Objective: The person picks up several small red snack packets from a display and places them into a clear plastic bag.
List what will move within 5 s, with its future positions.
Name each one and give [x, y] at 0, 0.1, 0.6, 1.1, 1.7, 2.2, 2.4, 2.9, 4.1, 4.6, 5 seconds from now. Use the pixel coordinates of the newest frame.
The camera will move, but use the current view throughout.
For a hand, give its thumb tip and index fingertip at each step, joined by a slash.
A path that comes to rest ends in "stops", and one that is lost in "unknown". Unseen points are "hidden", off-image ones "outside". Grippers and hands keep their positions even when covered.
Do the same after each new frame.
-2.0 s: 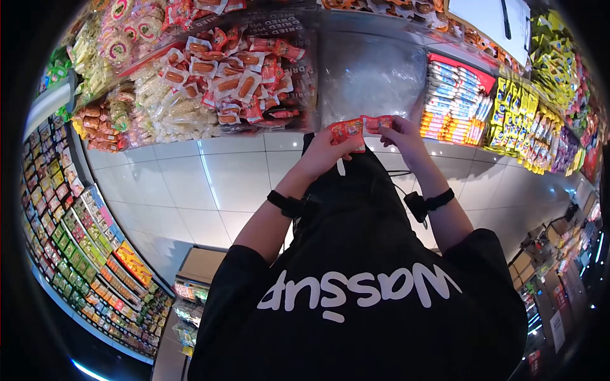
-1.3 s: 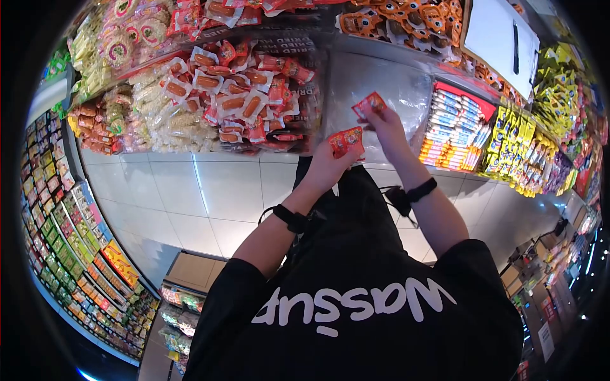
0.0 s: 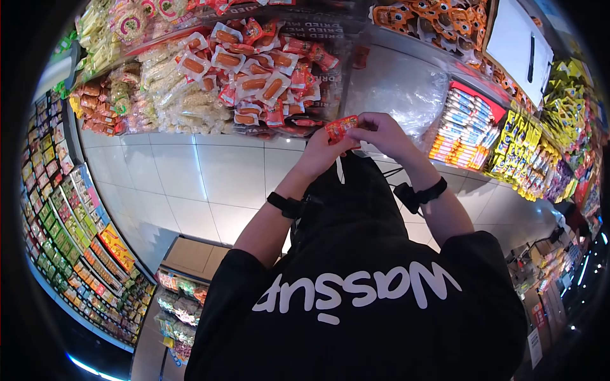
small red snack packet: [341, 127] [343, 126] [372, 60] stops
small red snack packet: hidden hidden [325, 143] [321, 143] [330, 134] [375, 73] [379, 62] stops
small red snack packet: hidden hidden hidden [332, 157] [340, 148] [335, 150] [333, 151] [328, 153] [390, 66] stops
left hand: [353, 139]/[356, 131] [352, 137]/[355, 131] [332, 142]/[336, 143] [329, 144]/[334, 144] [339, 145]/[343, 136] [336, 148]/[335, 133] [336, 156]/[336, 138] [324, 139]/[338, 128] [323, 141]/[333, 137] stops
right hand: [351, 131]/[353, 133] [354, 126]/[355, 128] [372, 55]/[375, 55] [370, 63]/[377, 58] [339, 132]/[341, 125] [377, 68]/[381, 68] [381, 57]/[386, 56] [382, 65]/[386, 62] [389, 64]/[399, 69] [387, 72]/[391, 63] [388, 76]/[391, 63]

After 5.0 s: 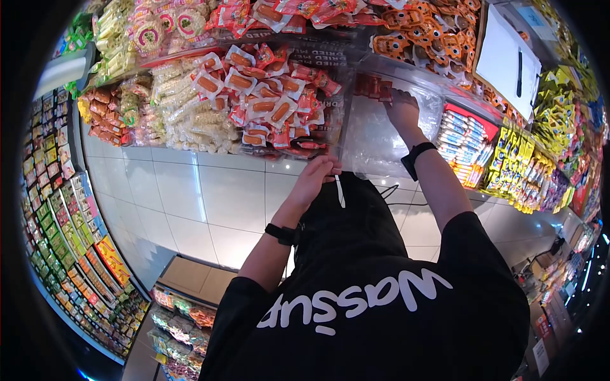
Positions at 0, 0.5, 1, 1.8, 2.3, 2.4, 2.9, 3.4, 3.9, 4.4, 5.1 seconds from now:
small red snack packet: hidden hidden hidden hidden hidden hidden hidden [244, 151] [341, 192] [330, 202] [328, 86]
left hand: [328, 163]/[337, 160] [329, 165]/[338, 162] [312, 174]/[320, 167] [219, 165]/[229, 160] [220, 149]/[231, 146] [223, 146]/[232, 143] [223, 151]/[232, 147] [220, 150]/[243, 149] [328, 202]/[340, 188] [333, 213]/[337, 199] [271, 194]/[276, 187]
right hand: [386, 101]/[389, 89] [388, 101]/[391, 94] [386, 117]/[387, 107] [276, 123]/[278, 105] [255, 127]/[254, 105] [257, 125]/[257, 105] [248, 132]/[254, 122] [245, 160]/[245, 129] [345, 198]/[336, 167] [342, 198]/[328, 178] [324, 94]/[332, 81]

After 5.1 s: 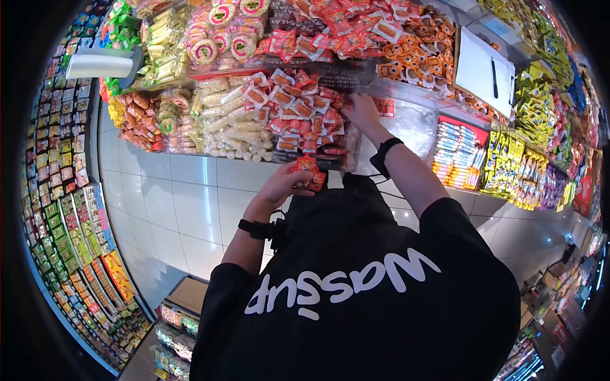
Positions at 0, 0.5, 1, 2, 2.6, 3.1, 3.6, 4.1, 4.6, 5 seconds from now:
small red snack packet: [347, 103] [400, 116] [401, 115] [396, 110] stops
small red snack packet: [306, 167] [328, 175] [334, 169] [360, 157] [408, 112] [405, 113] stops
small red snack packet: hidden hidden hidden hidden [339, 175] [332, 179] [332, 187] [365, 175] [418, 146] [407, 112]
small red snack packet: [316, 180] [342, 188] [349, 182] [367, 175] [357, 186] [348, 190] [347, 198] [383, 193] [400, 203] [371, 211]
left hand: [310, 174]/[313, 171] [334, 181]/[334, 181] [342, 176]/[343, 174] [373, 163]/[369, 160] [356, 169]/[356, 174] [347, 174]/[348, 179] [347, 183]/[348, 186] [376, 170]/[382, 174] [403, 193]/[400, 194] [369, 202]/[369, 204]
right hand: [344, 109]/[350, 100] [395, 116]/[401, 117] [392, 108]/[396, 117] [376, 157]/[374, 154] [409, 106]/[406, 110] [400, 115]/[408, 106] [402, 120]/[402, 109] [401, 174]/[397, 163] [434, 150]/[432, 148] [412, 109]/[416, 106]

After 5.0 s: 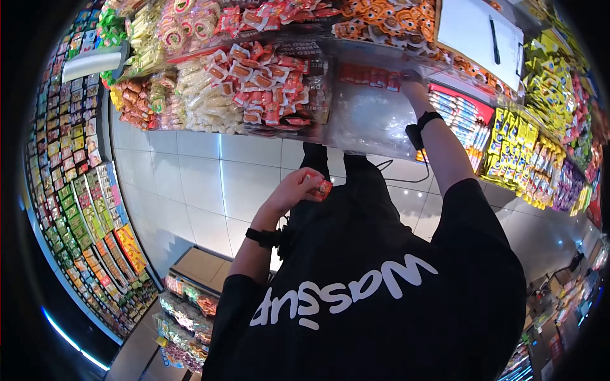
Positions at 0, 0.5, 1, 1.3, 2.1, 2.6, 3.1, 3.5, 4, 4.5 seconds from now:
small red snack packet: [322, 188] [313, 177] [344, 151] [355, 144] [405, 84] [403, 85] hidden hidden hidden hidden
left hand: [319, 177]/[323, 179] [308, 171]/[312, 168] [335, 159]/[333, 155] [341, 158]/[342, 153] [305, 171]/[309, 168] [285, 161]/[291, 158] [235, 140]/[242, 139] [210, 133]/[218, 131] [211, 130]/[218, 127] [205, 81]/[210, 77]
right hand: [396, 76]/[402, 73] [387, 83]/[392, 76] [350, 164]/[350, 162] [361, 144]/[358, 139] [401, 87]/[406, 78] [398, 87]/[405, 78] [276, 83]/[281, 70] [202, 91]/[197, 70] [207, 73]/[203, 64] [204, 74]/[201, 68]

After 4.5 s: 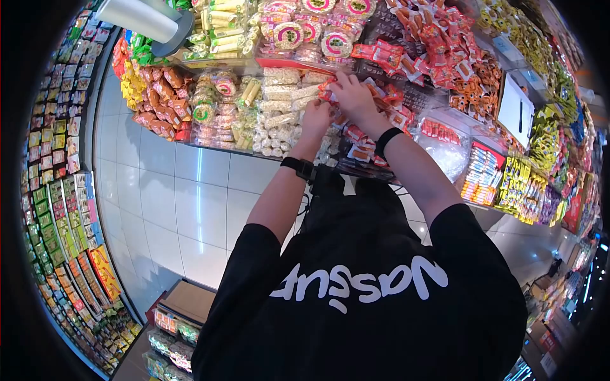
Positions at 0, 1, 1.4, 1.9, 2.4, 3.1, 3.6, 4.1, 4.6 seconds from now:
small red snack packet: hidden hidden hidden hidden hidden [474, 181] [477, 165] [470, 141] [470, 142]
small red snack packet: hidden hidden hidden hidden [454, 159] [467, 183] [464, 174] [450, 173] [450, 174]
small red snack packet: hidden hidden hidden hidden hidden hidden [463, 162] [447, 162] [448, 164]
small red snack packet: hidden hidden hidden hidden hidden hidden [453, 159] [441, 156] [442, 157]
left hand: [326, 103]/[325, 99] [336, 97]/[334, 93] [333, 86]/[325, 76] [382, 104]/[396, 105] [449, 140]/[455, 144] [464, 165]/[465, 165] [460, 158]/[461, 159] [444, 158]/[444, 160] [446, 159]/[447, 162]
right hand: [338, 97]/[336, 88] [341, 93]/[337, 81] [342, 88]/[341, 75] [387, 127]/[394, 100] [455, 166]/[466, 149] [474, 185]/[475, 183] [481, 167]/[479, 166] [467, 145]/[468, 142] [468, 148]/[468, 143]

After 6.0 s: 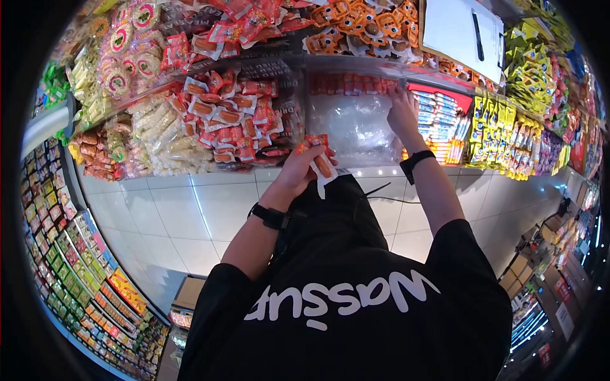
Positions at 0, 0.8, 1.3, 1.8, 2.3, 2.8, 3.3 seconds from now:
small red snack packet: [323, 167] [314, 152] [317, 87] [313, 94] [311, 87] stops
small red snack packet: [317, 142] [297, 133] [273, 142] [280, 144] [307, 124] [331, 87] [316, 88]
small red snack packet: [304, 148] [293, 142] [271, 152] [276, 152] [288, 150] [286, 160] [292, 152]
left hand: [322, 146]/[328, 145] [305, 132]/[308, 131] [284, 142]/[289, 144] [291, 146]/[295, 145] [303, 151]/[309, 144] [300, 161]/[304, 159] [305, 162]/[307, 155]
right hand: [395, 105]/[393, 88] [321, 155]/[327, 148] [320, 90]/[321, 81] [318, 102]/[314, 93] [313, 123]/[312, 121] [334, 91]/[336, 78] [299, 143]/[298, 137]

